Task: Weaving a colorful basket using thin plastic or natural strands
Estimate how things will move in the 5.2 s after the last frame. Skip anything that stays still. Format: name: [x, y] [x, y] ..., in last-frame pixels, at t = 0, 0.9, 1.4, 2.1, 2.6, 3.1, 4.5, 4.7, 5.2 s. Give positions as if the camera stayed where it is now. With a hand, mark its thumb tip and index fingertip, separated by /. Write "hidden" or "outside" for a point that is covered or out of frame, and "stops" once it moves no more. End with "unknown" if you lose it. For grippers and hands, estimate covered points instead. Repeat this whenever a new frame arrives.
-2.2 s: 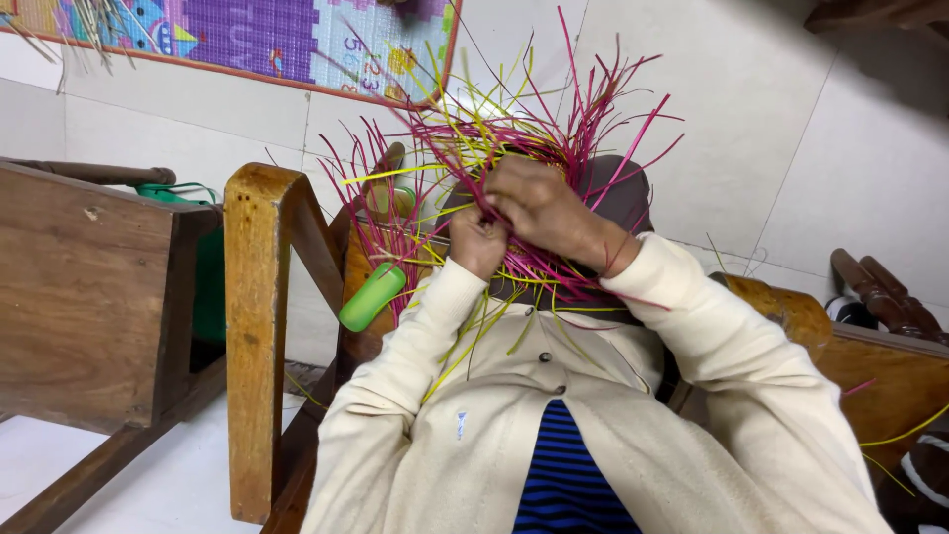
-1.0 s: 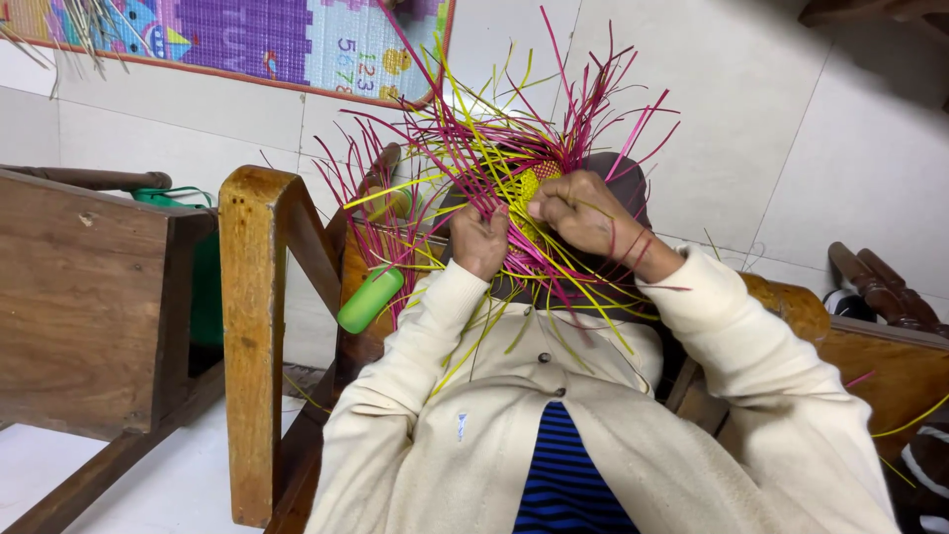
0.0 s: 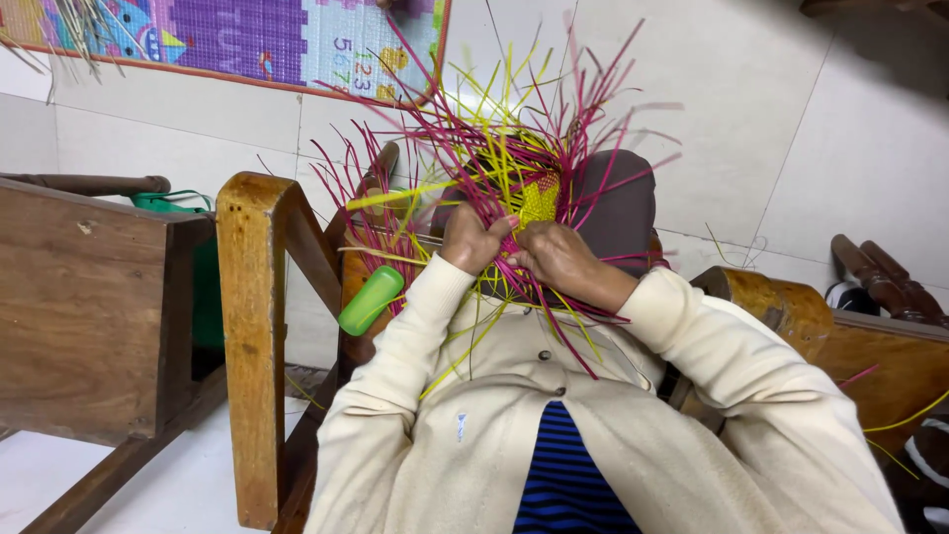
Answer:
pink and yellow partly woven basket: [531, 208] [524, 208] [525, 212] [524, 213] [525, 212] [529, 212] [515, 219] stops
left hand: [505, 225]/[501, 228] [470, 170]/[467, 176] [332, 87]/[310, 66] [483, 251]/[487, 247] [421, 277]/[425, 277] [389, 272]/[386, 243] [510, 249]/[517, 222] [488, 241]/[507, 217] [406, 219]/[411, 208]
right hand: [511, 256]/[522, 254] [508, 257]/[527, 252] [505, 259]/[532, 254] [514, 234]/[528, 242] [498, 245]/[506, 248] [503, 257]/[504, 251] [512, 220]/[520, 215] [509, 255]/[535, 249] [517, 269]/[543, 256]

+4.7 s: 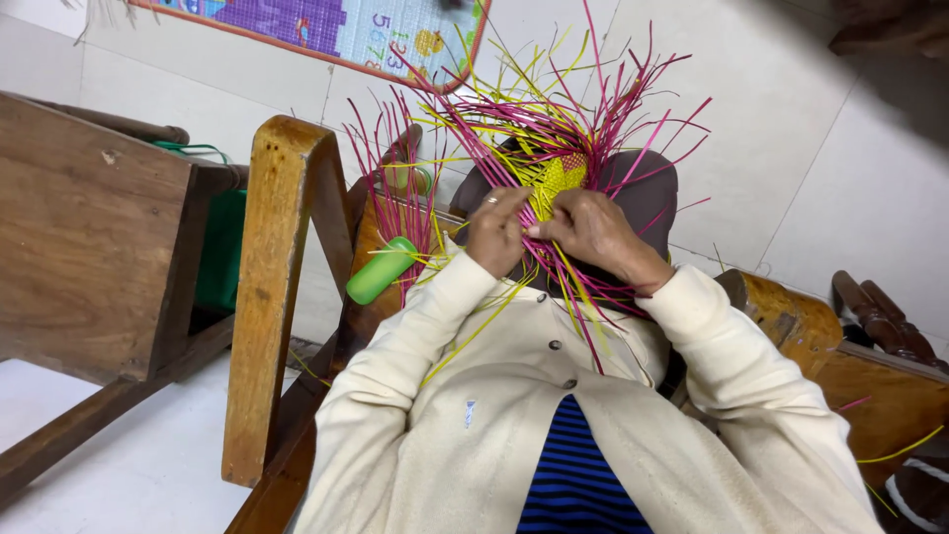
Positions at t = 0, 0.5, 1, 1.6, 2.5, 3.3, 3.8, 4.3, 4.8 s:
long single pink strand: hidden hidden hidden hidden [414, 201] [501, 205] [618, 167] [734, 142] [552, 253]
left hand: [513, 214]/[536, 192] [434, 181]/[442, 170] [447, 203]/[456, 200] [397, 124]/[382, 114] [411, 172]/[437, 168] [484, 206]/[495, 199] [416, 193]/[425, 185] [443, 205]/[455, 200] [549, 252]/[554, 263]
right hand: [534, 228]/[559, 226] [539, 244]/[567, 233] [533, 251]/[550, 247] [529, 251]/[548, 248] [514, 227]/[524, 212] [563, 202]/[561, 218] [831, 155]/[822, 168] unknown

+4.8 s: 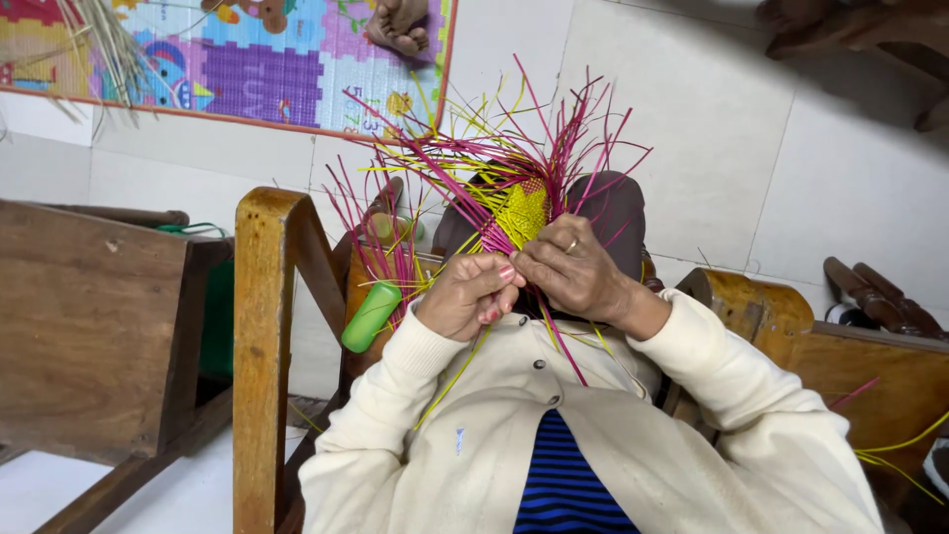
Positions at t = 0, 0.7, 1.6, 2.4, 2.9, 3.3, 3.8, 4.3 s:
long single pink strand: [513, 270] [515, 274] hidden [516, 262] [544, 206] [599, 152] [708, 56] outside
left hand: [513, 270]/[520, 280] [498, 288]/[510, 293] [327, 302]/[335, 294] [489, 289]/[502, 286] [485, 308]/[501, 310] [425, 324]/[439, 314] [414, 253]/[416, 242] [513, 207]/[515, 201]
right hand: [527, 269]/[511, 261] [525, 244]/[515, 235] [757, 94]/[754, 93] [500, 292]/[486, 281] [576, 157]/[564, 144] [719, 78]/[709, 61] [708, 110]/[708, 80] [520, 205]/[520, 206]

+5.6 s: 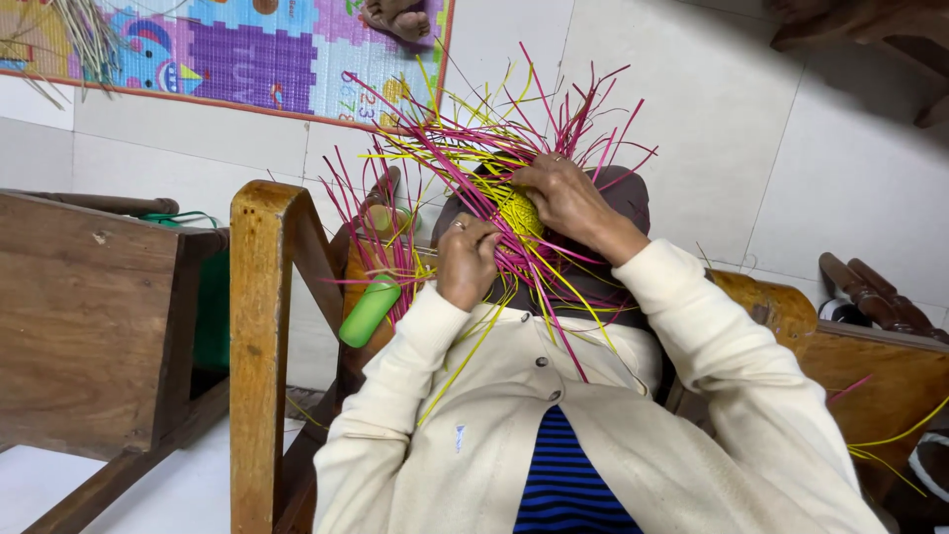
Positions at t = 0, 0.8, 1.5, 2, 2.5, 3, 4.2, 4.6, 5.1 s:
left hand: [496, 234]/[497, 231] [494, 236]/[497, 237] [491, 219]/[489, 215] [495, 208]/[477, 201] [494, 209]/[477, 207] [510, 202]/[502, 209] [515, 220]/[488, 199] [512, 211]/[503, 223] [509, 208]/[500, 216]
right hand: [527, 189]/[512, 181] [528, 148]/[531, 149] [575, 148]/[570, 143] [521, 194]/[537, 212] [532, 198]/[525, 206] [533, 199]/[526, 206] [530, 216]/[536, 228] [537, 207]/[538, 212] [538, 228]/[545, 232]

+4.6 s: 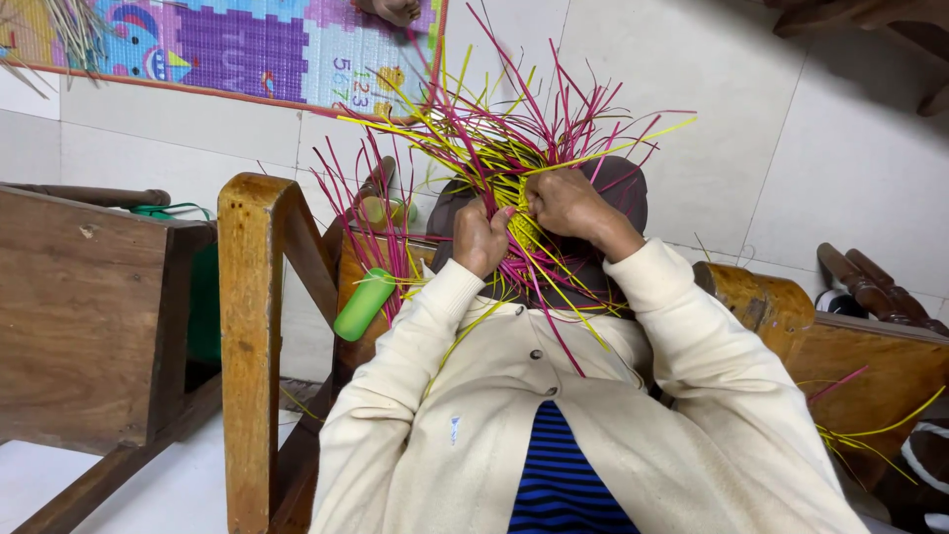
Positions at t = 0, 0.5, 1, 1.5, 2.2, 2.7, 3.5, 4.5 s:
left hand: [508, 206]/[499, 218] [505, 203]/[496, 211] [505, 205]/[495, 209] [493, 212]/[495, 219] [496, 208]/[501, 217] [496, 211]/[503, 216] [491, 202]/[493, 220] [491, 196]/[494, 199]
right hand: [534, 202]/[534, 207] [534, 223]/[542, 227] [526, 226]/[522, 234] [513, 192]/[507, 190] [510, 214]/[505, 215] [505, 215]/[506, 217] [517, 202]/[527, 200] [494, 222]/[476, 207]

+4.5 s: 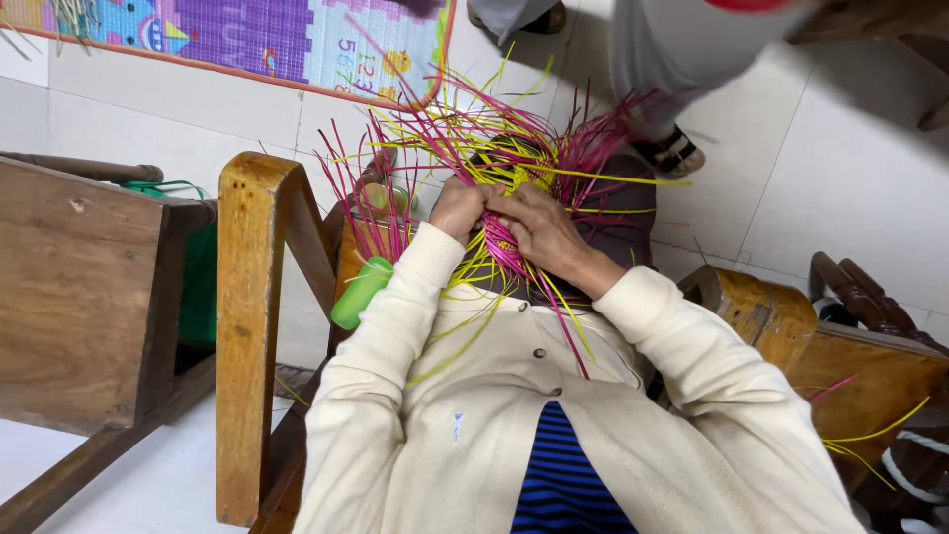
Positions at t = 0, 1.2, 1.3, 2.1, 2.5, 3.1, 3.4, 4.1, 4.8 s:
left hand: [498, 190]/[500, 194] [503, 193]/[494, 208] [505, 189]/[477, 209] [491, 200]/[487, 203] [476, 188]/[481, 183] [476, 217]/[471, 217] [497, 190]/[491, 209] [502, 205]/[504, 206] [503, 204]/[507, 199]
right hand: [502, 217]/[485, 201] [712, 125]/[737, 116] [743, 97]/[819, 59] [517, 206]/[514, 203] [522, 209]/[517, 210] [521, 209]/[522, 211] [522, 207]/[523, 210] [517, 211]/[521, 216] [512, 207]/[508, 201]

